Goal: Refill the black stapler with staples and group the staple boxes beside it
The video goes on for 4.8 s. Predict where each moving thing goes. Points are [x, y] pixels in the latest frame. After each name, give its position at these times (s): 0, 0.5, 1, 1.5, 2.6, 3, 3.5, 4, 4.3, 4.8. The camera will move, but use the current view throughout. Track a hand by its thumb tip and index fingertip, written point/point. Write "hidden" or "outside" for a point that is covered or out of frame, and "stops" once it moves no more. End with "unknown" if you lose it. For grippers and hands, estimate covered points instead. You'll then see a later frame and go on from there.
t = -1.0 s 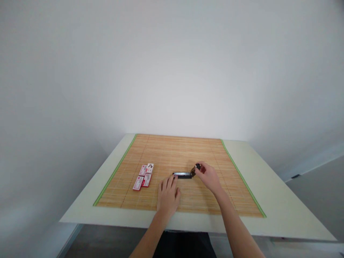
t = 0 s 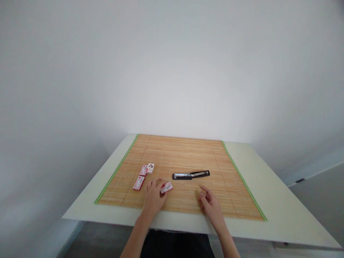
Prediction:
black stapler: [191, 175] [191, 175] [191, 175] [191, 175] [191, 175] [191, 175] [191, 175] [191, 175] [193, 184] [194, 186]
red and white staple box: [166, 188] [186, 194] [186, 193] [186, 193] [182, 192] [185, 192] stops
strip of silver staples: hidden hidden hidden hidden hidden hidden hidden [187, 191] [182, 186] [183, 185]
left hand: [165, 191]/[168, 183] [186, 200]/[189, 190] [177, 199]/[177, 191] [177, 188]/[176, 177] [179, 198]/[176, 189] [179, 198]/[176, 188] [182, 199]/[180, 191] [178, 181]/[176, 174] [180, 188]/[178, 182] [181, 190]/[179, 183]
right hand: [201, 193]/[201, 188] [195, 193]/[195, 205] [194, 199]/[190, 191] [187, 180]/[185, 176] [188, 191]/[184, 191] [195, 194]/[190, 190] [192, 196]/[189, 191] [187, 192]/[185, 191] [187, 186]/[185, 184] [184, 186]/[182, 185]

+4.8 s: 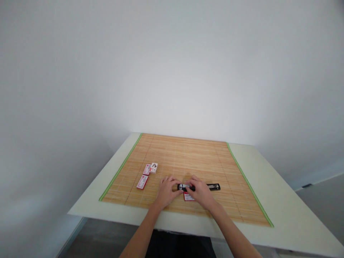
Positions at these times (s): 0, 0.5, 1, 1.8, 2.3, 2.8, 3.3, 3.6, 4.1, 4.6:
black stapler: [198, 187] [198, 188] [197, 188] [186, 185] [186, 184] [197, 184] [198, 186] [194, 188] stops
red and white staple box: [190, 197] [190, 197] [190, 197] [190, 197] [190, 197] [188, 195] [180, 191] [187, 194] stops
left hand: [184, 191]/[182, 184] [184, 190]/[182, 184] [183, 191]/[182, 184] [183, 190]/[182, 184] [182, 188]/[181, 181] [189, 199]/[192, 189] [184, 203]/[183, 185] [191, 205]/[189, 188] [191, 207]/[189, 185] [141, 191]/[146, 177]
right hand: [187, 187]/[186, 186] [192, 192]/[190, 191] [207, 187]/[206, 176] [186, 186]/[188, 184] [185, 187]/[185, 183] [196, 184]/[199, 175] [200, 187]/[197, 185] [195, 190]/[192, 188] [195, 190]/[193, 186] [196, 191]/[196, 184]

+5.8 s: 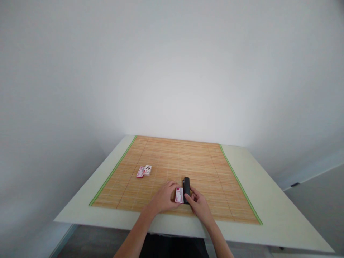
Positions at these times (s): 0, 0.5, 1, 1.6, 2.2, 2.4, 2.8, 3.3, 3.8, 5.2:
black stapler: [187, 191] [187, 191] [187, 191] [187, 191] [187, 191] [187, 191] [187, 191] [187, 191] [187, 191] [222, 185]
red and white staple box: [141, 172] [141, 172] [157, 181] [178, 193] [180, 195] [180, 195] [180, 195] [181, 195] [181, 195] [217, 189]
small white staple box with dark picture: [148, 170] [148, 170] [148, 170] [148, 170] [148, 170] [152, 169] [170, 177] [179, 180] [180, 181] [212, 177]
right hand: [187, 194]/[187, 187] [187, 194]/[188, 186] [188, 194]/[188, 186] [187, 194]/[187, 187] [188, 194]/[189, 185] [188, 193]/[188, 185] [184, 203]/[188, 189] [184, 204]/[189, 188] [184, 205]/[187, 189] [223, 199]/[228, 185]

